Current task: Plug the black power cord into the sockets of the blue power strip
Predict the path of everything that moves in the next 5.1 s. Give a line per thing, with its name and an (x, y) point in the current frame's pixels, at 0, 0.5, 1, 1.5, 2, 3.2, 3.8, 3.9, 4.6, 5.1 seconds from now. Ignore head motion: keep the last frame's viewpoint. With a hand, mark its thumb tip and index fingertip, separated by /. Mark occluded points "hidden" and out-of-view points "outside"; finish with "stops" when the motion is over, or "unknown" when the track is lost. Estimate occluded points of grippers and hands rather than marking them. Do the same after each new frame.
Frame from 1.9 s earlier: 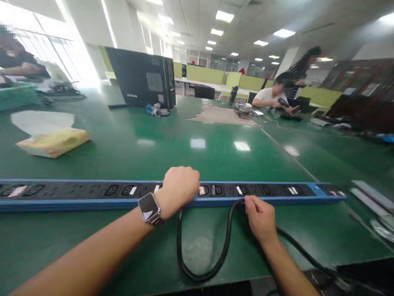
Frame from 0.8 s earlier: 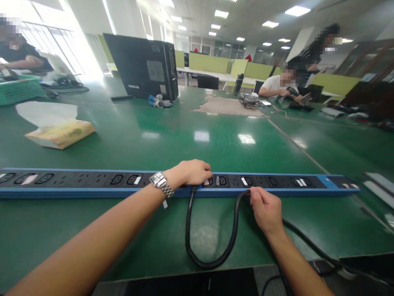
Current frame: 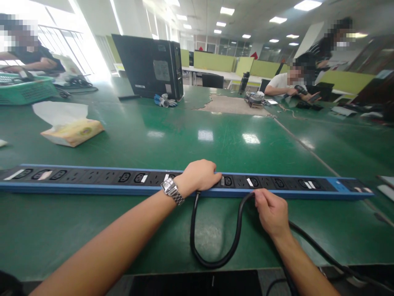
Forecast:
black power cord with plug: (212, 265) (213, 258) (210, 255) (209, 236) (174, 253) (174, 258) stops
left hand: (256, 173)/(246, 178) (250, 170)/(239, 165) (241, 174)/(228, 182) (231, 147)/(218, 162) (185, 166)/(170, 177) (198, 156)/(184, 167) (212, 162)/(201, 174) (211, 163)/(201, 174) (188, 168)/(195, 166) (192, 185)/(198, 172)
right hand: (290, 192)/(286, 200) (299, 196)/(294, 193) (267, 191)/(263, 173) (266, 191)/(263, 173) (265, 192)/(263, 173) (262, 188)/(264, 172) stops

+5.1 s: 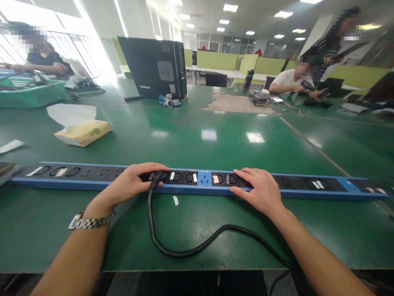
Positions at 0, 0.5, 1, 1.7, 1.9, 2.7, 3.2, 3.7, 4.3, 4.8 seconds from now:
black power cord with plug: (181, 255) (180, 255) (180, 254) (180, 254) (187, 233) (195, 257) (227, 264) (226, 264) (222, 260) (223, 261)
left hand: (198, 183)/(203, 170) (197, 183)/(202, 170) (197, 183)/(202, 170) (197, 183)/(201, 170) (187, 169)/(187, 157) (239, 177)/(240, 167) (240, 184)/(248, 172) (229, 164)/(229, 166) (223, 169)/(221, 172) (222, 169)/(221, 171)

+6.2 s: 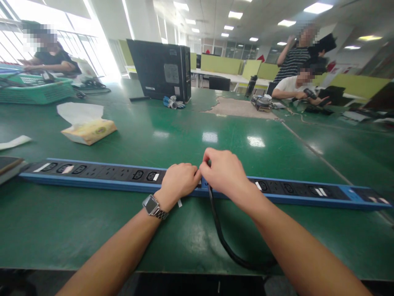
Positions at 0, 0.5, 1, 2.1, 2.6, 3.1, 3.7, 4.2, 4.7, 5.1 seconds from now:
black power cord with plug: (233, 255) (306, 237) (286, 243) (276, 244) (274, 246) (281, 245) (349, 247) (341, 251) (341, 250) (389, 249)
left hand: (234, 169)/(227, 177) (266, 195)/(264, 176) (275, 216)/(284, 194) stops
right hand: (240, 160)/(240, 163) (287, 171)/(288, 176) (283, 173)/(283, 178) (284, 175)/(284, 180) (283, 176)/(283, 179) (287, 175)/(301, 187) (343, 181)/(346, 185) (336, 182)/(342, 187) (341, 180)/(346, 184) (383, 179)/(391, 183)

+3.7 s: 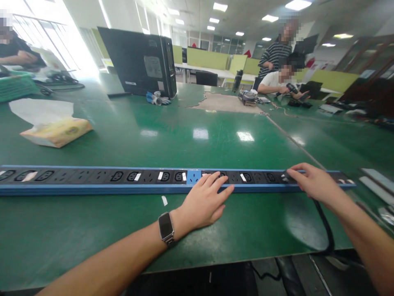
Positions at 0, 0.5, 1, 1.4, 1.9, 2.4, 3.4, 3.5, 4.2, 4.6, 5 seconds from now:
black power cord with plug: (329, 230) (322, 234) (322, 234) (361, 228) (359, 231) (350, 231) (331, 231) (333, 231) (323, 235) (320, 238) (326, 222)
right hand: (323, 170)/(326, 174) (317, 172)/(322, 176) (321, 170)/(325, 173) (356, 166)/(363, 169) (351, 173)/(356, 173) unknown

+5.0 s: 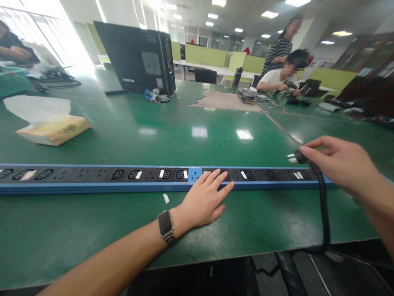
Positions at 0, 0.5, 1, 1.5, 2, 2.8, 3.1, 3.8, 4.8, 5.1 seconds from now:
black power cord with plug: (325, 218) (274, 225) (264, 231) (290, 216) (238, 227) (223, 239) (239, 219) (195, 227) (179, 244) (179, 244)
left hand: (259, 207)/(268, 184) (258, 202)/(264, 184) (247, 184)/(246, 172) (245, 180)/(242, 165) (216, 157)/(212, 166) (217, 158)/(213, 167) (206, 151)/(204, 163) (198, 199)/(197, 199) (168, 197)/(170, 196) (187, 202)/(192, 194)
right hand: (332, 150)/(336, 155) (270, 163)/(274, 168) (268, 168)/(272, 171) (294, 125)/(302, 129) (229, 162)/(231, 165) (228, 163)/(229, 165) (217, 140)/(224, 144) (182, 164)/(183, 164) (198, 160)/(202, 165) (204, 174)/(208, 181)

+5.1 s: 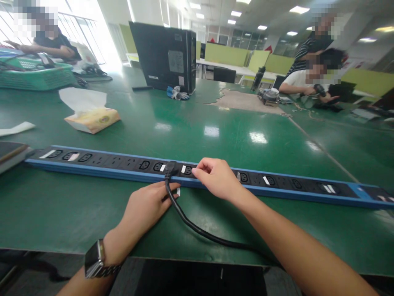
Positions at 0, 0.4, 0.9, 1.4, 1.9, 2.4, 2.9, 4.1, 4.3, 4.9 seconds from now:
small white label sticker: (179, 192) (177, 192) (176, 191) (177, 195) (178, 199) (178, 199) (184, 192) (234, 166) (244, 173) (241, 175)
left hand: (209, 194)/(213, 187) (208, 192)/(209, 192) (205, 194)/(207, 190) (208, 193)/(212, 192) (201, 198)/(201, 199) (232, 146)/(230, 150) (247, 138)/(243, 143) (263, 166)/(262, 172) (254, 155)/(251, 159) (234, 144)/(230, 150)
right hand: (229, 169)/(231, 176) (229, 178)/(232, 184) (224, 195)/(221, 193) (216, 195)/(219, 194) (230, 198)/(229, 200) (241, 194)/(236, 191) (222, 197)/(222, 196) (266, 164)/(269, 167) (274, 172)/(278, 175) (274, 174)/(277, 177)

